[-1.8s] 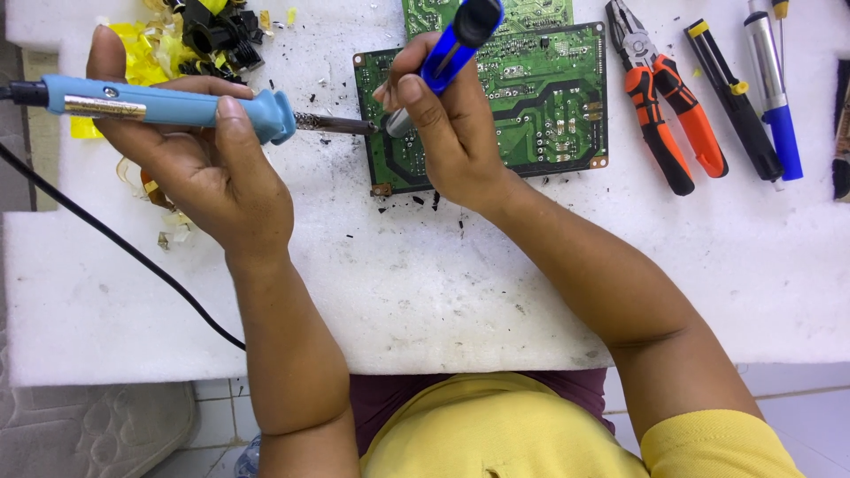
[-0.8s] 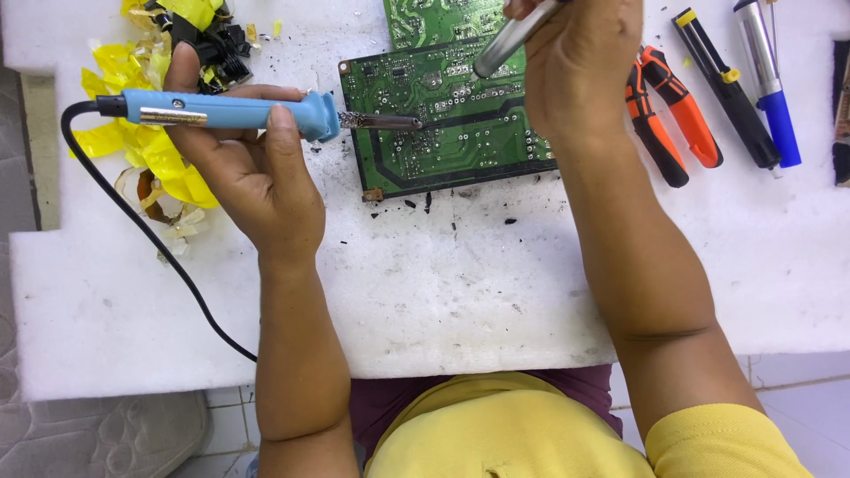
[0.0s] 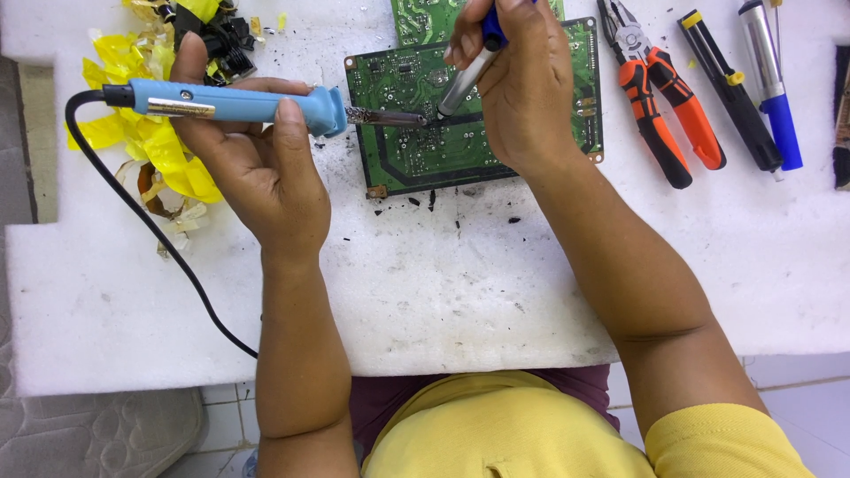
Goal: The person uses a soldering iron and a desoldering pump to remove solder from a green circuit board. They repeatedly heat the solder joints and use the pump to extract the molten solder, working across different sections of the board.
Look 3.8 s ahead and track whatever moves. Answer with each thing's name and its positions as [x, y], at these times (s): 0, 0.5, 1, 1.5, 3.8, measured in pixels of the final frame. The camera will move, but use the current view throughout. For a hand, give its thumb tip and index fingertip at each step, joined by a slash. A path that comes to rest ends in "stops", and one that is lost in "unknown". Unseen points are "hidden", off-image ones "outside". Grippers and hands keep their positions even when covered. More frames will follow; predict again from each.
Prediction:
light blue soldering iron: [259, 106] [259, 107] [291, 108] [275, 106] [255, 103]
blue and silver desoldering pump: [489, 46] [476, 26] [513, 19] [549, 13] [555, 6]
left hand: [284, 102]/[191, 53] [282, 100]/[193, 51] [317, 105]/[233, 53] [298, 99]/[213, 54] [274, 97]/[182, 56]
right hand: outside/[471, 24] [476, 13]/outside unknown

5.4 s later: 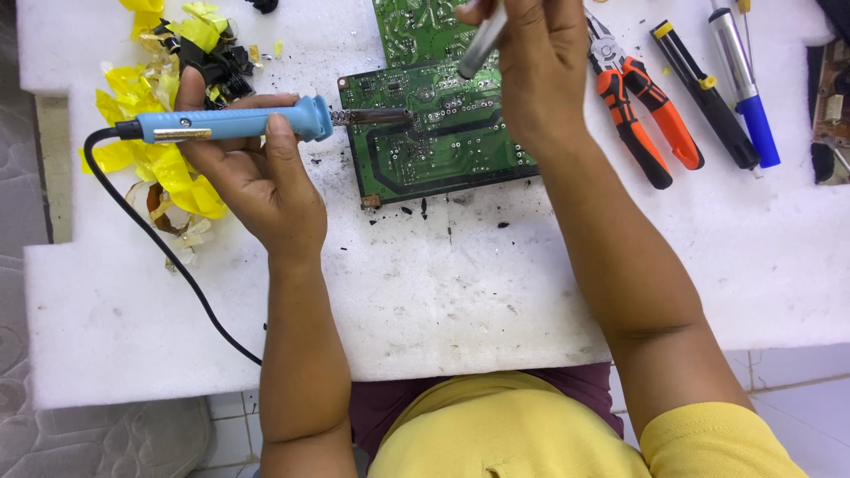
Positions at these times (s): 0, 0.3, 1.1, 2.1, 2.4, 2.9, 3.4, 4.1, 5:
light blue soldering iron: [255, 122] [254, 116] [306, 63] [299, 85] [301, 85] [297, 87] stops
blue and silver desoldering pump: [502, 16] outside [584, 19] [541, 13] [552, 21] [600, 20] [572, 31] [551, 31] [587, 22]
left hand: [271, 119]/[191, 82] [268, 112]/[188, 78] [320, 62]/[244, 13] [316, 82]/[245, 38] [318, 84]/[248, 39] [313, 84]/[242, 40] [311, 83]/[237, 40] stops
right hand: outside outside outside/[573, 9] [533, 14]/outside outside outside/[599, 18] outside/[578, 13] outside/[542, 11] outside/[577, 24]

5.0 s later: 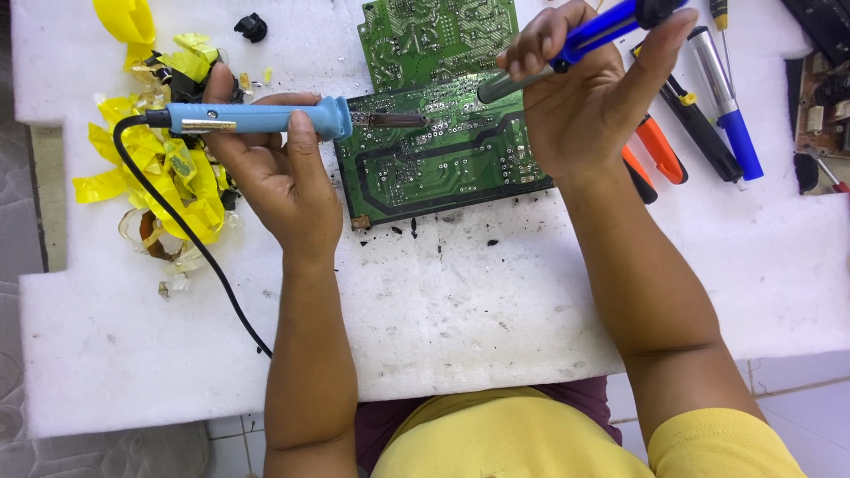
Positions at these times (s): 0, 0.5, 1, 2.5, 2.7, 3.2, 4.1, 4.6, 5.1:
blue and silver desoldering pump: [558, 58] [542, 64] [524, 69] [572, 53] [562, 57] [535, 65] [517, 52] [522, 52] [576, 20]
right hand: [677, 34]/[549, 58] [570, 22]/[540, 50] [544, 42]/[515, 58] [708, 14]/[589, 37] [636, 9]/[574, 41] [555, 44]/[536, 54] [503, 51]/[491, 33] [531, 23]/[532, 4] outside

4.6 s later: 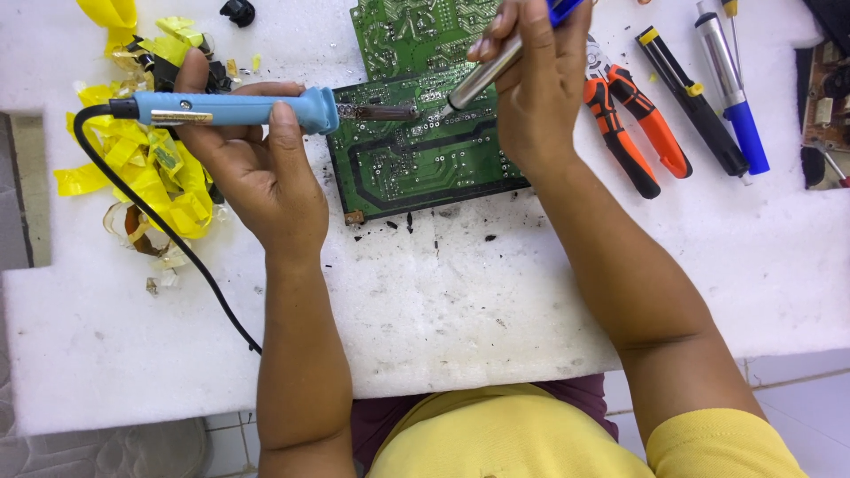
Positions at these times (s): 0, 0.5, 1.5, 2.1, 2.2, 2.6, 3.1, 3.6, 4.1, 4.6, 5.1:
blue and silver desoldering pump: [525, 39] [582, 4] [553, 36] [530, 33] [528, 28] [545, 17] [600, 16] [574, 26] [551, 32] [530, 28] [556, 14]
right hand: [534, 7]/outside outside outside/[553, 23] [554, 12]/[520, 11] [533, 15]/outside outside outside outside/[586, 13] [587, 1]/[549, 22] [534, 11]/outside outside

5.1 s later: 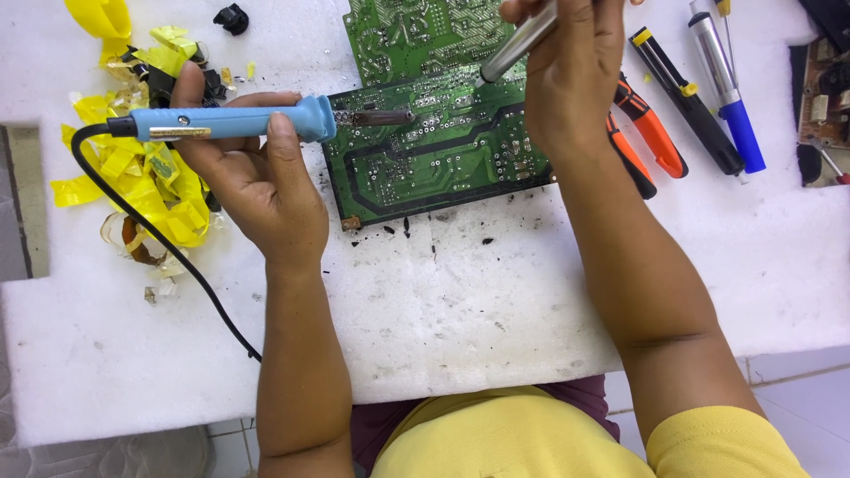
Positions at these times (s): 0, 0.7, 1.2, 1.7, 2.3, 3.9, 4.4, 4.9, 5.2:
light blue soldering iron: [252, 122] [251, 122] [253, 122] [255, 122] [260, 122] [268, 125] [345, 137] stops
blue and silver desoldering pump: [547, 17] [594, 19] [554, 32] [533, 31] [560, 20] [547, 18] [636, 14] [601, 35] [569, 75]
left hand: [273, 116]/[193, 79] [270, 118]/[189, 79] [273, 117]/[190, 79] [274, 117]/[193, 78] [280, 119]/[198, 76] [289, 121]/[209, 80] [368, 139]/[304, 85] stops
right hand: outside outside outside/[555, 17] [550, 10]/[531, 0] outside outside outside outside/[621, 8] [586, 28]/[560, 55]

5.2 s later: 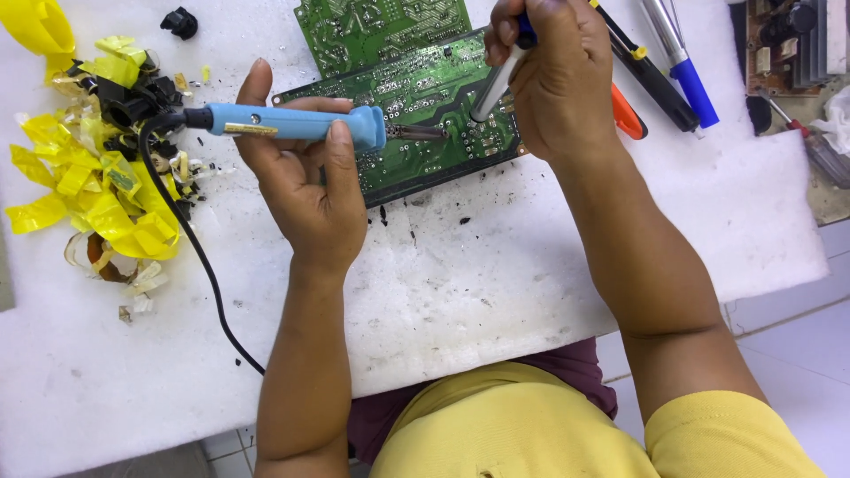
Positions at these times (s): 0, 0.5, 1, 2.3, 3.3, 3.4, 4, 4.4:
blue and silver desoldering pump: [521, 44] [520, 74] [510, 72] [542, 32] [546, 64] [540, 67] [533, 69] [526, 63]
right hand: outside/[510, 25] [536, 40]/[508, 59] [520, 44]/[491, 54] [558, 3]/outside [563, 27]/[536, 59] [560, 32]/[528, 63] [554, 36]/[519, 69] [531, 48]/[501, 53]

